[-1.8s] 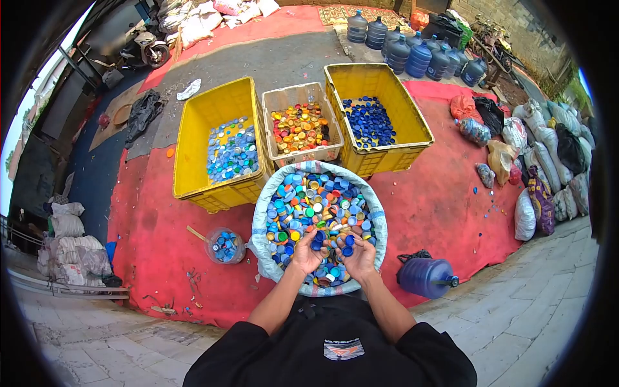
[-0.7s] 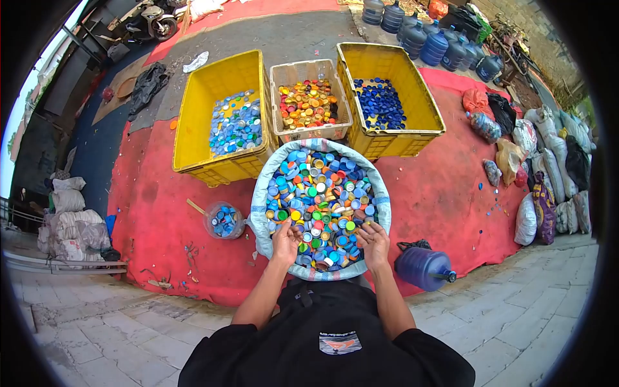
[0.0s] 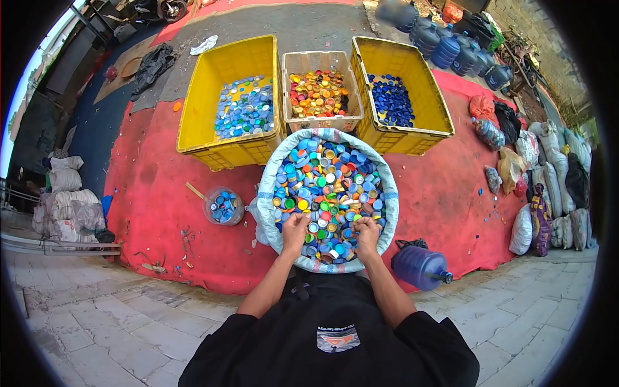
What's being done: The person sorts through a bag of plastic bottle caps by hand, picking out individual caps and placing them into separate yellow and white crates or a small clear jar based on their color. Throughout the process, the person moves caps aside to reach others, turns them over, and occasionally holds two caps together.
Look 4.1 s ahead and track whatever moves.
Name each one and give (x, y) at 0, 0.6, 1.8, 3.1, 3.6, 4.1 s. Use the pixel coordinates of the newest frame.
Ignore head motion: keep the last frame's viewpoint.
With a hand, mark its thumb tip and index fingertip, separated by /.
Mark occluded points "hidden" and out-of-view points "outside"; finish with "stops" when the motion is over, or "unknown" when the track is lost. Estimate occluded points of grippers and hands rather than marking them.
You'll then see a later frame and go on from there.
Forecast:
green bottle caps: (321, 182) (323, 181) (279, 233) (279, 239) hidden hidden
green bottle caps: hidden hidden hidden (291, 202) (334, 218) (349, 246)
left hand: (308, 215)/(307, 219) (319, 188)/(323, 168) (267, 226)/(281, 228) (277, 223)/(280, 225) (289, 208)/(284, 202) (289, 204)/(288, 196)
right hand: (357, 224)/(358, 221) (366, 239)/(368, 234) (295, 213)/(293, 195) (301, 199)/(299, 191) (344, 213)/(338, 210) (357, 234)/(351, 235)

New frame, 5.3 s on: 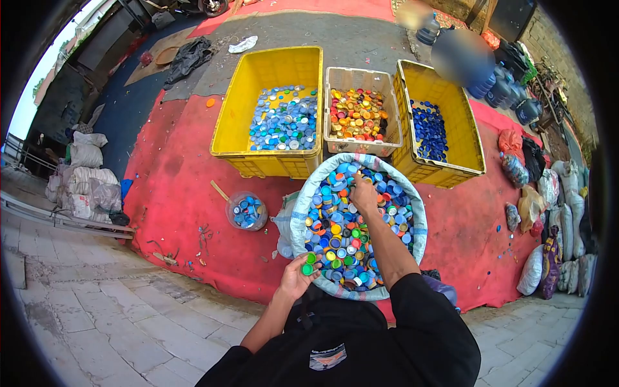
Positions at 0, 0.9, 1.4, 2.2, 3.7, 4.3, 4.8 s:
green bottle caps: (309, 264) (327, 249) (283, 148) hidden hidden hidden hidden
green bottle caps: hidden (355, 253) (304, 147) hidden hidden hidden hidden
light blue bottle caps: hidden hidden hidden hidden (320, 245) (307, 268) hidden
left hand: (305, 257)/(312, 254) (312, 238)/(328, 235) (246, 157)/(284, 152) (324, 239)/(322, 237) (316, 244)/(321, 238) (310, 250)/(310, 252) (356, 259)/(358, 256)
right hand: (354, 190)/(355, 178) (364, 253)/(355, 241) (334, 167)/(328, 162) (431, 262)/(440, 254) (362, 241)/(364, 231) (348, 225)/(348, 208) (353, 269)/(367, 250)

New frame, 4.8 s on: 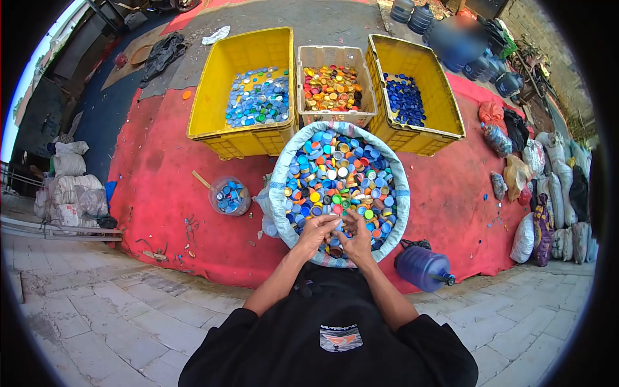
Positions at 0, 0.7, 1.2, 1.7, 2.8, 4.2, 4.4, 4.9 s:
light blue bottle caps: hidden hidden hidden hidden (293, 221) (259, 135) hidden hidden
light blue bottle caps: hidden (371, 228) (366, 231) (364, 230) (323, 161) (282, 137) hidden hidden
left hand: (337, 221)/(340, 219) (331, 207)/(325, 206) (296, 177)/(296, 170) (300, 183)/(300, 174) (291, 217)/(293, 210) (237, 124)/(257, 122) (212, 98)/(232, 100) (286, 174)/(287, 173)
right hand: (335, 233)/(348, 211) (388, 216)/(380, 220) (376, 214)/(371, 220) (370, 213)/(366, 215) (318, 163)/(327, 153) (290, 131)/(283, 128) (272, 86)/(270, 92) (333, 205)/(337, 196)

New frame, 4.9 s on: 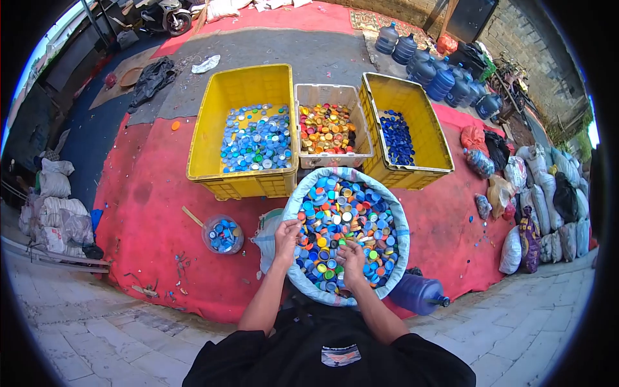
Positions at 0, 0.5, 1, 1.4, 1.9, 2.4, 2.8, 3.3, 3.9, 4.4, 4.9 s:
large pale blue lid: hidden hidden (328, 200) (331, 224) (311, 257) (297, 282) (294, 276) (321, 270) (332, 273) (321, 284) (322, 276)
large bright blue lid: hidden hidden hidden hidden hidden (326, 182) (323, 186) (352, 228) (338, 256) (324, 269) (327, 260)
left hand: (299, 223)/(299, 222) (320, 212)/(317, 205) (326, 208)/(323, 200) (324, 226)/(327, 223) (301, 244)/(318, 244) (288, 272)/(298, 268) (287, 265)/(295, 262) (322, 253)/(324, 250) (335, 252)/(337, 248) (321, 265)/(321, 260) (324, 254)/(326, 252)
right hand: (344, 251)/(346, 242) (368, 270)/(370, 260) (380, 278)/(382, 269) (371, 270)/(373, 262) (349, 237)/(350, 231) (320, 186)/(317, 188) (327, 183)/(328, 188) (364, 230)/(361, 231) (355, 253)/(354, 255) (360, 202)/(357, 197) (372, 224)/(374, 220)

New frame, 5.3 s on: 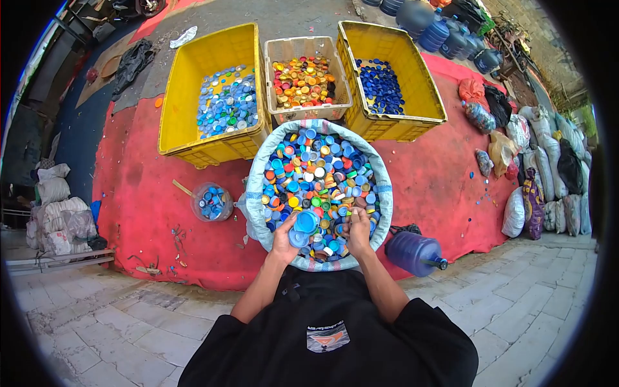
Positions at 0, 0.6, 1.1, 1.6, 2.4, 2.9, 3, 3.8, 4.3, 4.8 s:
large pale blue lid: (298, 237) (280, 243) (207, 240) (175, 219) hidden hidden hidden hidden hidden hidden
large bright blue lid: (306, 222) (296, 222) (218, 224) (172, 205) hidden hidden hidden hidden hidden hidden
lime green bottle caps: hidden hidden hidden hidden hidden (352, 215) (352, 215) (352, 214) (368, 227) (369, 248)
left hand: (292, 216)/(303, 214) (275, 223)/(284, 216) (193, 238)/(204, 231) (161, 230)/(183, 225) (224, 229)/(230, 228) (293, 214)/(284, 205) (299, 218)/(291, 207) (304, 232)/(297, 225) (307, 218)/(302, 209) (318, 203)/(317, 190)
right hand: (355, 209)/(349, 210) (300, 216)/(294, 215) (219, 222)/(215, 217) (181, 204)/(185, 209) (274, 255)/(264, 242) (374, 241)/(374, 231) (376, 243)/(376, 234) (351, 218)/(355, 206) (368, 230)/(369, 220) (375, 237)/(373, 243)

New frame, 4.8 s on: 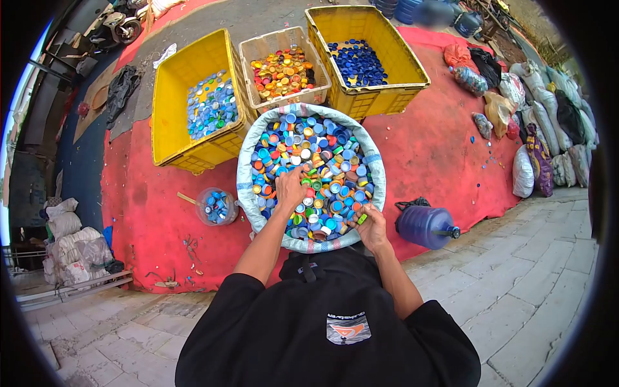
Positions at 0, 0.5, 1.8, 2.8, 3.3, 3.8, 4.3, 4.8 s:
lime green bottle caps: (363, 219) hidden (337, 198) (297, 214) (204, 129) hidden hidden hidden
lime green bottle caps: (306, 182) (301, 183) hidden (268, 225) (186, 139) hidden hidden hidden
left hand: (307, 183)/(303, 170) (304, 183)/(299, 171) (301, 216)/(295, 219) (261, 214)/(267, 210) (154, 157)/(192, 138) (239, 194)/(254, 200) (285, 200)/(275, 192) (270, 189)/(269, 171)
right hand: (367, 206)/(366, 213) (346, 198)/(352, 203) (339, 195)/(332, 187) (310, 210)/(294, 202) (237, 126)/(231, 124) (359, 177)/(359, 164) (345, 200)/(345, 195) (343, 203)/(342, 199)

